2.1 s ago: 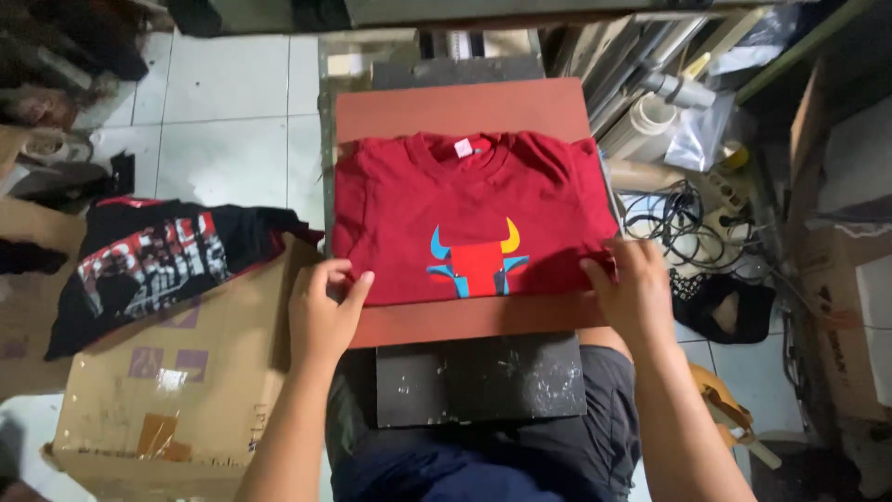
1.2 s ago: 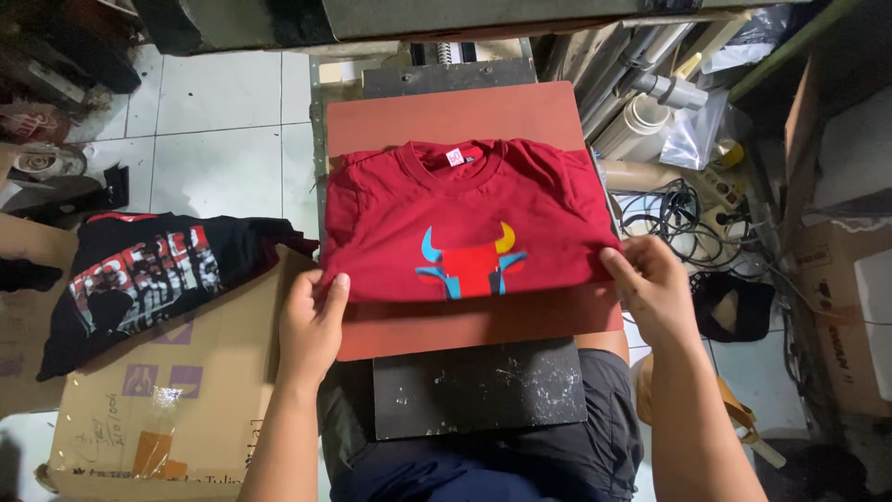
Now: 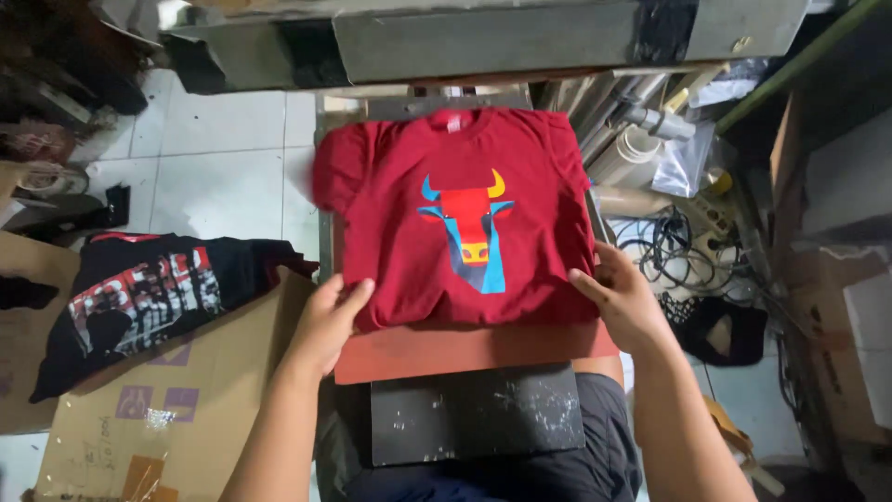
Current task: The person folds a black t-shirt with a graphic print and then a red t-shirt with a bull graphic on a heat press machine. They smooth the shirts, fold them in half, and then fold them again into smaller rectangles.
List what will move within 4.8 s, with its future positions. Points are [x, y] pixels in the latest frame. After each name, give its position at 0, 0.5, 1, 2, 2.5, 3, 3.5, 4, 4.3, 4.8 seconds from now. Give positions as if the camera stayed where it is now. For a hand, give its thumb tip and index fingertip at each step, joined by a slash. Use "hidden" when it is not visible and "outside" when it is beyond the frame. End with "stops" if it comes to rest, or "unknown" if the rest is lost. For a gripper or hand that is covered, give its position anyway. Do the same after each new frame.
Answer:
red t-shirt with bull graphic: [463, 223] [468, 234] [470, 264] [465, 249] [468, 254] [468, 251] stops
left hand: [375, 276]/[373, 270] [373, 312]/[356, 282] [358, 347]/[371, 324] [448, 289]/[443, 249] [363, 290]/[342, 280] [454, 286]/[449, 249] [466, 318]/[461, 263] [461, 303]/[453, 253] [459, 304]/[446, 252] [447, 261]/[434, 206]
right hand: [560, 269]/[581, 241] [579, 300]/[602, 241] [589, 320]/[587, 278] [471, 286]/[476, 243] [588, 270]/[606, 267] [487, 287]/[487, 248] [490, 309]/[500, 261] [482, 290]/[482, 269] [468, 239]/[474, 207] [470, 224]/[482, 189]

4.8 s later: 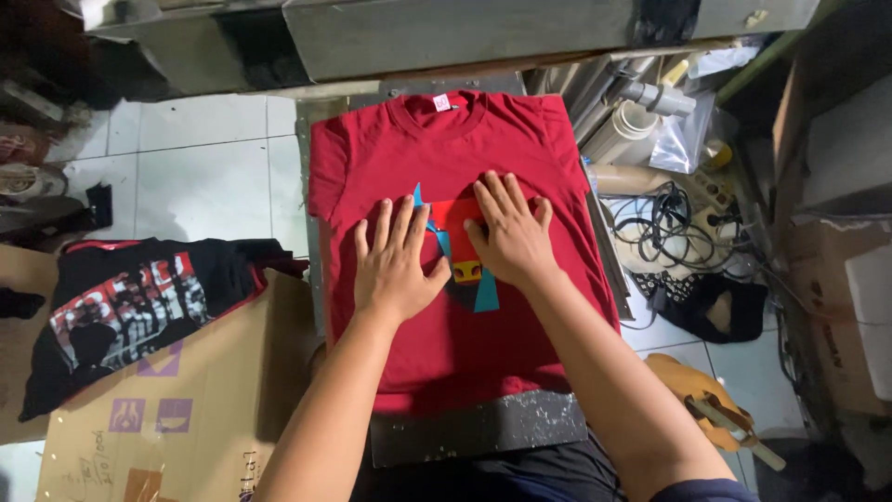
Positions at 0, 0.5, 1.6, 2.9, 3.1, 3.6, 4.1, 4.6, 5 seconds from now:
left hand: [442, 264]/[426, 207] [443, 253]/[425, 206] [366, 333]/[349, 307] [371, 345]/[351, 321] [450, 300]/[446, 268] [456, 318]/[438, 265] [452, 321]/[435, 271] [348, 325]/[330, 317] [351, 300]/[332, 282]
right hand: [466, 224]/[476, 185] [498, 271]/[515, 229] [588, 299]/[601, 277] [600, 309]/[606, 301] [467, 309]/[466, 266] [477, 292]/[475, 263] [497, 293]/[500, 251] [600, 291]/[611, 288] [589, 267]/[585, 267]

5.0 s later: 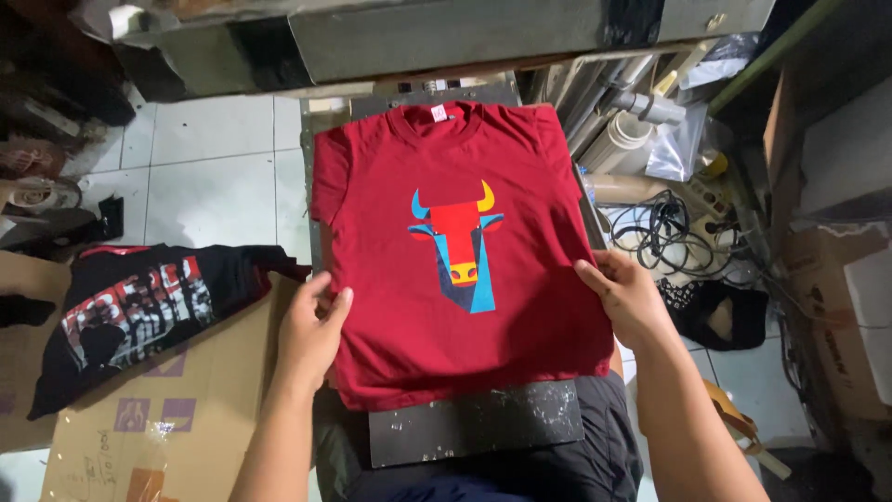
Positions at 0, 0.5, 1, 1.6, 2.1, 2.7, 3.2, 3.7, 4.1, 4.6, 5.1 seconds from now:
red t-shirt with bull graphic: [460, 254] [466, 330] [466, 333] [473, 353] [470, 361] [472, 364] [472, 365] [472, 364] [471, 363] [467, 363] [470, 354]
left hand: [347, 292]/[330, 276] [328, 353]/[308, 384] [442, 267]/[441, 243] [458, 293]/[465, 289] [445, 291]/[454, 295] [461, 318]/[451, 285] [455, 326]/[453, 288] [455, 325]/[452, 289] [454, 328]/[453, 290] [427, 339]/[428, 289] [365, 279]/[368, 263]
right hand: [578, 262]/[575, 262] [619, 310]/[640, 331] [472, 255]/[473, 234] [479, 318]/[478, 278] [486, 309]/[469, 316] [476, 315]/[474, 306] [485, 322]/[482, 313] [490, 316]/[484, 312] [481, 315]/[478, 308] [502, 328]/[515, 306] [573, 296]/[573, 287]

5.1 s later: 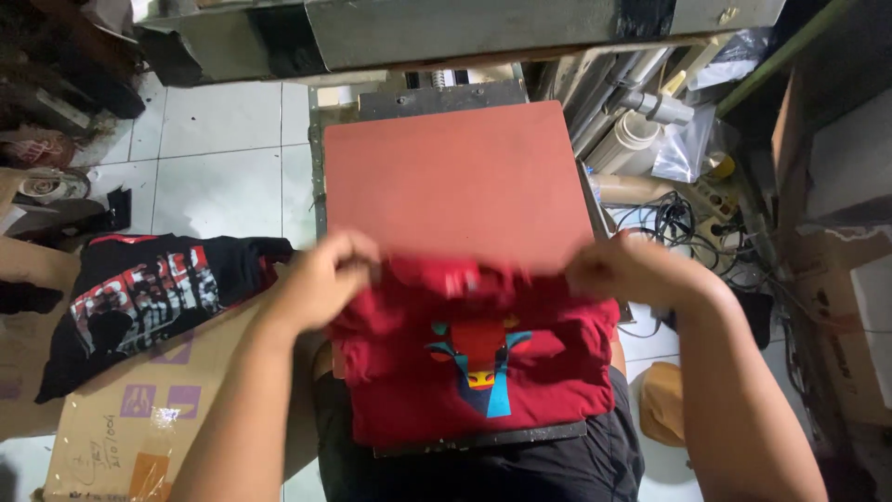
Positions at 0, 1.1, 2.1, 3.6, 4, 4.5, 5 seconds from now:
red t-shirt with bull graphic: [477, 349] [474, 318] [474, 308] [479, 242] [483, 207] [458, 220] [463, 240]
left hand: [374, 273]/[376, 258] [366, 319]/[329, 312] [331, 321]/[299, 251] [293, 276]/[297, 243] [298, 190]/[305, 189] [359, 280]/[370, 276] [366, 291]/[366, 284]
right hand: [580, 293]/[579, 284] [562, 298]/[574, 292] [642, 299]/[648, 236] [661, 222]/[665, 168] [633, 160]/[666, 90] [572, 257]/[565, 249] [590, 278]/[596, 276]

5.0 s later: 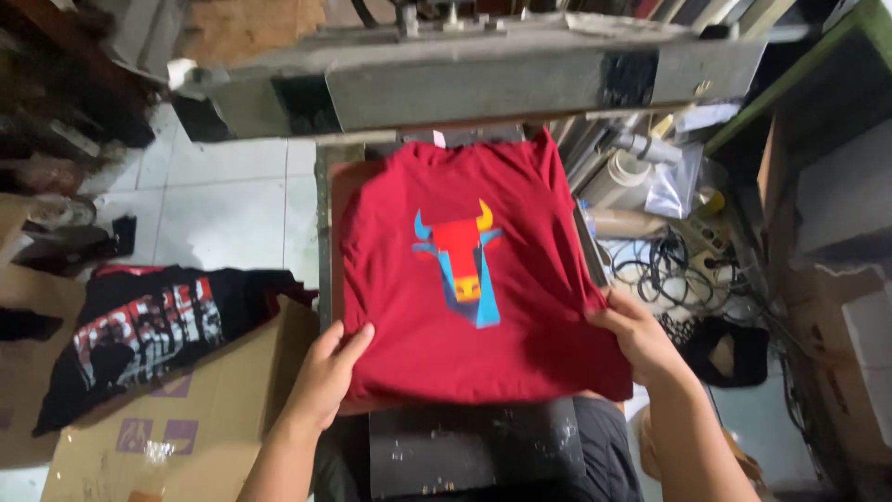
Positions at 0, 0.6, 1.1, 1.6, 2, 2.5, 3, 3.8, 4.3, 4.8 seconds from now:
red t-shirt with bull graphic: [464, 276] [470, 281] [495, 292] [480, 232] [463, 250] [464, 271] [471, 277] [468, 285] [467, 278] [463, 273]
left hand: [370, 325]/[369, 317] [378, 272]/[377, 274] [293, 280]/[294, 259] [341, 228]/[309, 201] [361, 286]/[358, 287] [370, 336]/[361, 320] [360, 346]/[342, 302] [361, 371]/[348, 347] [356, 381]/[338, 354] [433, 334]/[425, 292]
right hand: [587, 314]/[593, 312] [566, 252]/[570, 259] [663, 256]/[689, 211] [606, 220]/[609, 203] [576, 270]/[580, 255] [579, 302]/[580, 284] [581, 316]/[583, 286] [597, 346]/[611, 323] [601, 363]/[614, 334] [515, 315]/[520, 273]

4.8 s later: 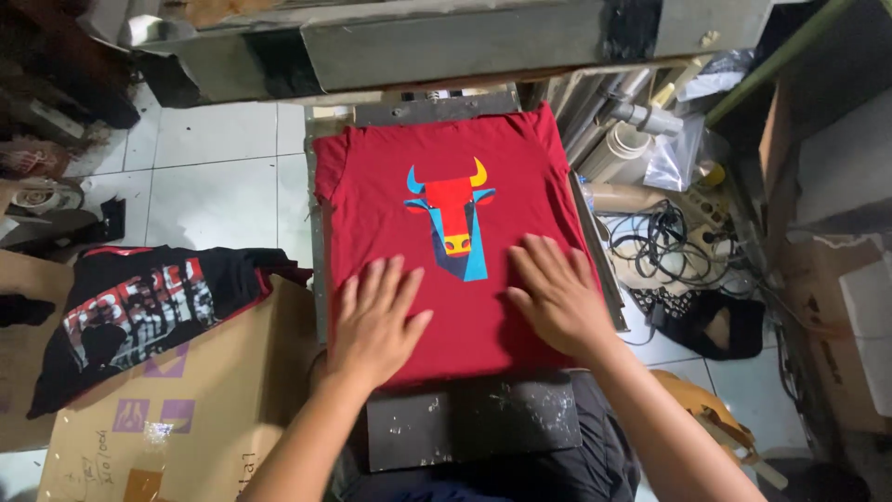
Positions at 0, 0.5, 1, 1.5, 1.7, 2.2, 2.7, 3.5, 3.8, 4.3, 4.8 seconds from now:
red t-shirt with bull graphic: [453, 248] [451, 246] [448, 236] [442, 194] [443, 183] [448, 178] [446, 176] hidden hidden hidden hidden
sliding heat press tray with red pad: [471, 416] [465, 399] [462, 383] [458, 333] [458, 324] [468, 295] stops
left hand: [427, 312]/[417, 269] [366, 395]/[339, 338] [359, 394]/[338, 342] [358, 328]/[338, 282] [359, 317]/[338, 271] [435, 247]/[435, 204] [407, 272]/[394, 229] [405, 18]/outside unknown
right hand: [509, 291]/[514, 249] [575, 367]/[573, 308] [577, 365]/[574, 313] [565, 302]/[566, 252] [563, 291]/[564, 243] [441, 241]/[439, 206] [503, 248]/[507, 209] outside unknown

